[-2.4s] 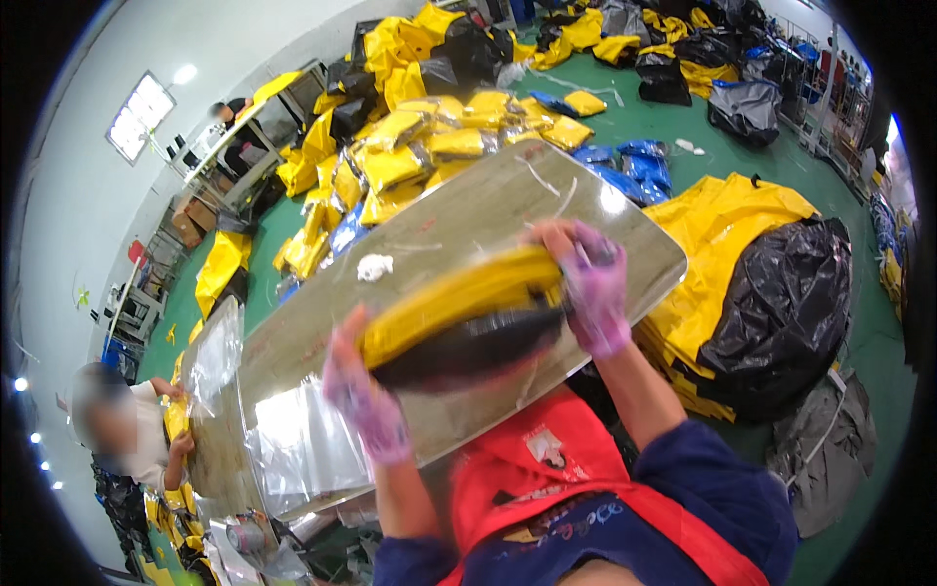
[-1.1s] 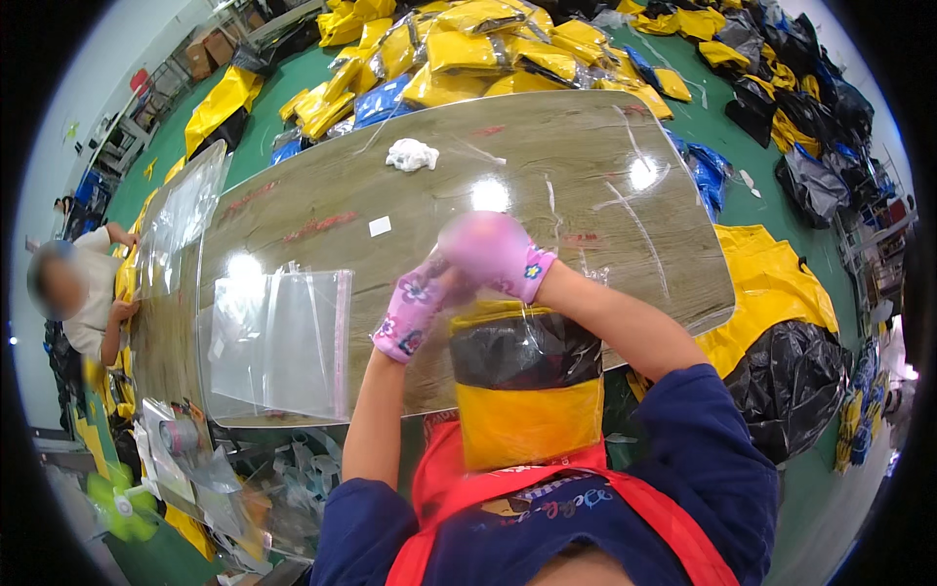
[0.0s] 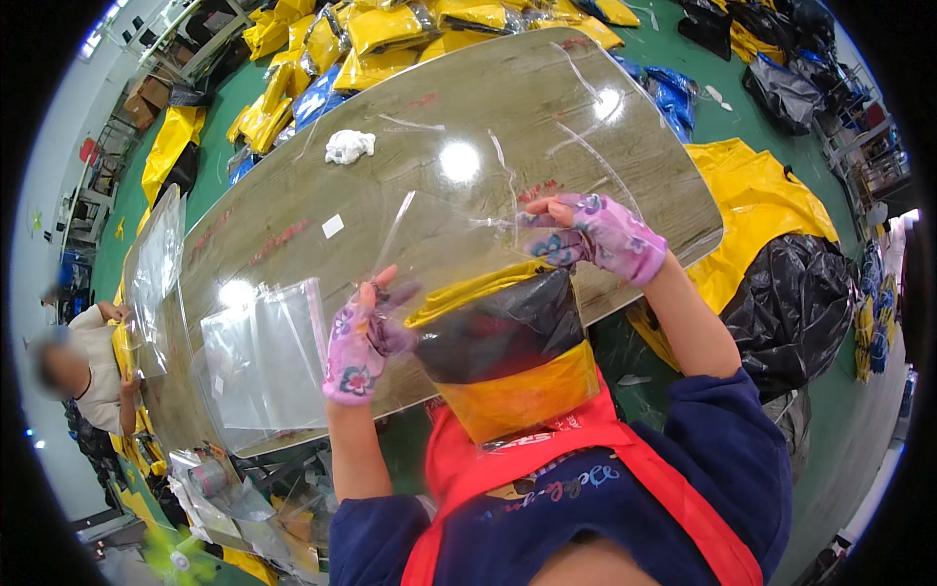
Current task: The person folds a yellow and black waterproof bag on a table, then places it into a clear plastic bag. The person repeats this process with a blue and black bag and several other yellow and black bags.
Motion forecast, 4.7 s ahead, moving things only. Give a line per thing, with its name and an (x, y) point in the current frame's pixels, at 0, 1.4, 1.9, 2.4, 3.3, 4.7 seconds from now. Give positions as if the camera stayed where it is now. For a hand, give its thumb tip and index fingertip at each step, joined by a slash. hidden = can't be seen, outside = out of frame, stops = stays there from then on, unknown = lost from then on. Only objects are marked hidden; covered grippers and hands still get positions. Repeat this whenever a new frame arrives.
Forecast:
yellow and black waterproof bag: (505, 352) outside hidden hidden hidden hidden
clear plastic bag: (490, 315) outside hidden hidden hidden hidden
yellow and black waterproof bag: (761, 256) (776, 275) (811, 266) (744, 321) (498, 256) (439, 199)
left hand: (367, 289)/(394, 280) (426, 143)/(429, 130) (521, 270)/(521, 248) (430, 210)/(478, 225) (295, 309)/(288, 306) (567, 400)/(594, 371)
right hand: (553, 209)/(532, 219) (675, 301)/(685, 294) (830, 192)/(829, 182) (592, 555)/(573, 540) (696, 166)/(695, 162) (467, 53)/(467, 51)

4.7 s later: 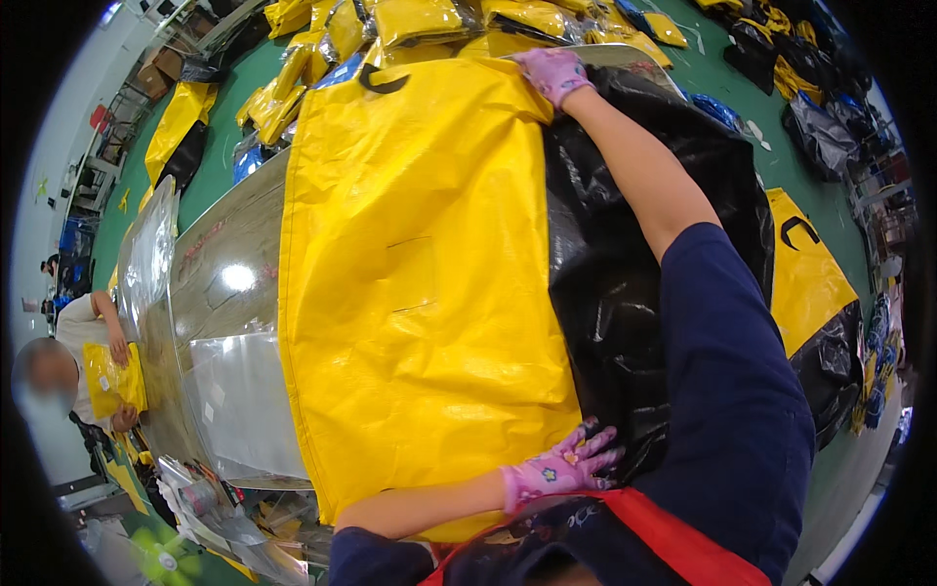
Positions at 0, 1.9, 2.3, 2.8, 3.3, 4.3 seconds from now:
yellow and black waterproof bag: (483, 286) (503, 359) (534, 368) (542, 378) (505, 357) (547, 330)
left hand: (583, 484)/(615, 457) (247, 317)/(232, 316) (449, 424)/(440, 362) (596, 394)/(624, 356) (325, 462)/(314, 438) (427, 320)/(401, 271)
right hand: (519, 62)/(519, 59) (738, 197)/(749, 192) (620, 388)/(630, 322) (637, 442)/(630, 433) (615, 281)/(634, 269) (649, 297)/(658, 283)

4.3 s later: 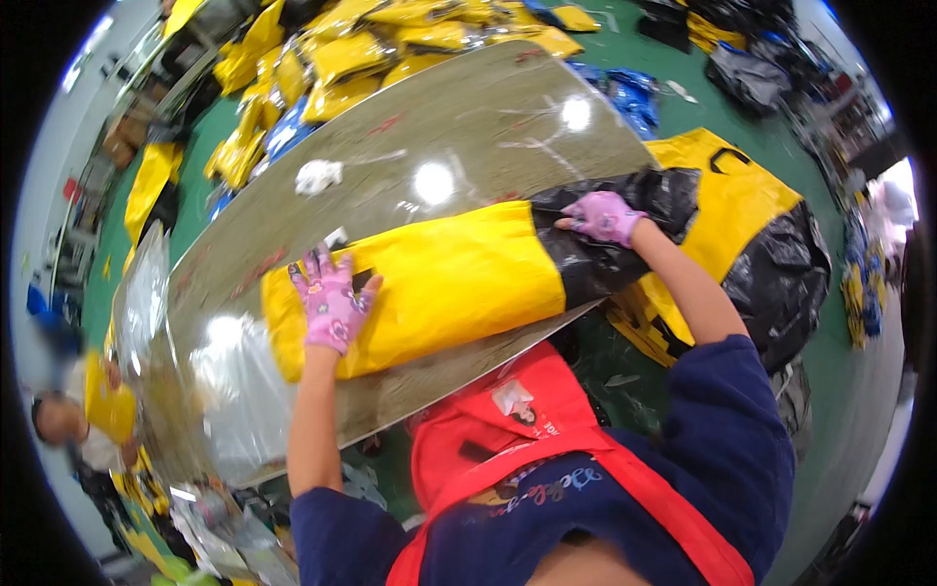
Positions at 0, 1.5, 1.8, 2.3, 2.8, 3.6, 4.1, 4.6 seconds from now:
yellow and black waterproof bag: (476, 271) (414, 292) (401, 292) (481, 263) (517, 274) (570, 199) (550, 353) (477, 412)
clear plastic bag: (246, 396) (246, 396) (246, 396) (246, 396) (246, 396) (459, 302) (399, 301) (353, 280)
left hand: (377, 284)/(351, 250) (285, 312)/(254, 310) (264, 322)/(277, 318) (537, 234)/(529, 200) (515, 277)/(531, 236) (548, 301)/(553, 286) (419, 316)/(425, 292) (438, 382)/(430, 341)
right hand: (557, 224)/(569, 215) (488, 316)/(475, 268) (409, 288)/(398, 249) (428, 323)/(418, 295) (519, 299)/(512, 253) (612, 264)/(624, 239) (609, 341)/(595, 334) (513, 341)/(517, 331)

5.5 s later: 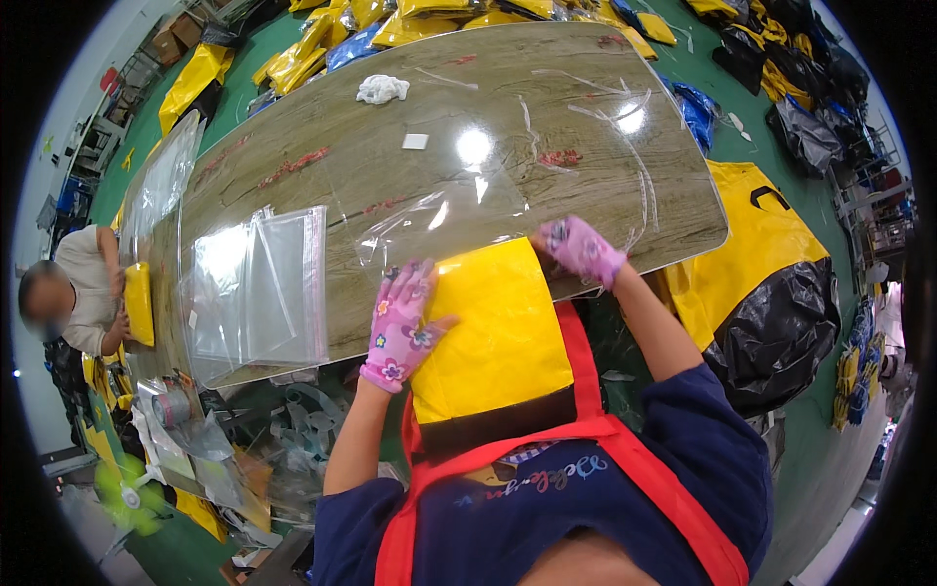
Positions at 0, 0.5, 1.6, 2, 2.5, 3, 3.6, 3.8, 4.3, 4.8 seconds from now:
yellow and black waterproof bag: (486, 340) (476, 347) (494, 344) (490, 336) (504, 348) (506, 342) (502, 345) (492, 345) (481, 341) (478, 334)
clear plastic bag: (439, 198) (432, 192) (455, 205) (461, 202) (473, 214) (473, 217) (471, 216) (460, 222) (453, 238) (442, 259)
left hand: (452, 318)/(435, 270) (387, 301)/(374, 284) (441, 358)/(390, 319) (480, 347)/(451, 298) (425, 375)/(434, 365) (423, 355)/(422, 342) (418, 351)/(420, 357) (420, 371)/(424, 364) (410, 359)/(396, 348) (462, 430)/(460, 406)
right hand: (530, 247)/(536, 251) (522, 267)/(525, 267) (540, 326)/(581, 269) (495, 343)/(497, 289) (560, 306)/(551, 296) (552, 307)/(549, 283) (549, 307)/(548, 285) (553, 365)/(540, 327) (590, 318)/(576, 314) (546, 416)/(548, 357)

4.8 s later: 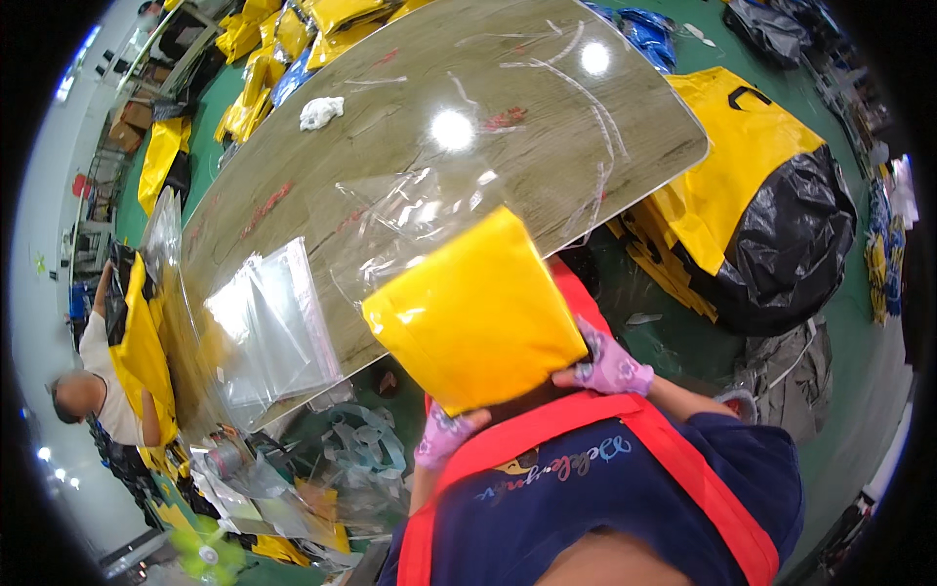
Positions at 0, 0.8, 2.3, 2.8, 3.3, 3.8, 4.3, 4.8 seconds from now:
yellow and black waterproof bag: (473, 315) (493, 242) (469, 213) (486, 190) (572, 72) (516, 123) (451, 238) (445, 217)
clear plastic bag: (432, 249) (396, 219) (441, 199) (462, 180) (529, 47) (516, 123) (451, 231) (439, 173)
left hand: (484, 412)/(477, 388) (538, 292)/(543, 201) (493, 348)/(472, 307) (612, 342)/(621, 266) (539, 296)/(534, 264) (447, 172)/(384, 114) (195, 374)/(206, 266) (41, 319)/(106, 251)
right hand: (556, 381)/(546, 320) (558, 291)/(560, 219) (567, 270)/(562, 196) (547, 254)/(574, 192) (647, 103)/(667, 58) (625, 101)/(601, 68) (591, 70)/(573, 63) unknown

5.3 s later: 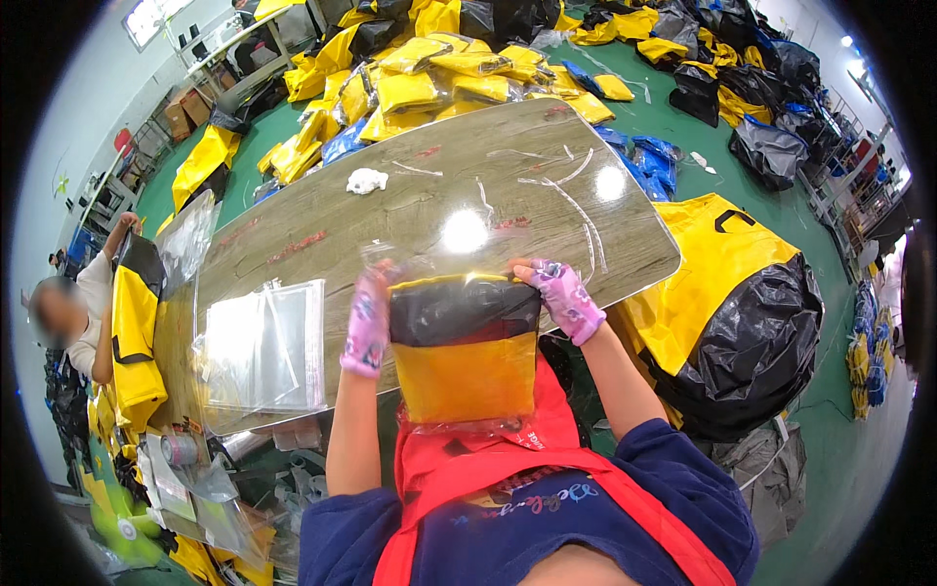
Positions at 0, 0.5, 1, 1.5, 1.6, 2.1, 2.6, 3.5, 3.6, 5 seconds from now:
yellow and black waterproof bag: (464, 349) (464, 307) (475, 363) (479, 348) (469, 251) (482, 242) (458, 353) (472, 349) (473, 350) (467, 343)
clear plastic bag: (464, 344) (455, 290) (470, 345) (470, 327) (477, 237) (481, 224) (452, 325) (466, 324) (467, 326) (458, 318)
left hand: (373, 269)/(393, 266) (271, 284)/(276, 302) (385, 264)/(393, 265) (386, 264)/(396, 261) (387, 247)/(385, 240) (444, 282)/(430, 278) (394, 253)/(408, 256) (388, 264)/(395, 266) (384, 264)/(391, 266) (358, 263)/(366, 263)
right hand: (518, 271)/(511, 272) (539, 212)/(535, 186) (515, 233)/(512, 233) (432, 210)/(432, 207) (498, 140)/(500, 139) (482, 263)/(488, 215) (462, 248)/(459, 219) (425, 208)/(424, 206) (445, 182)/(445, 181) (495, 212)/(482, 218)

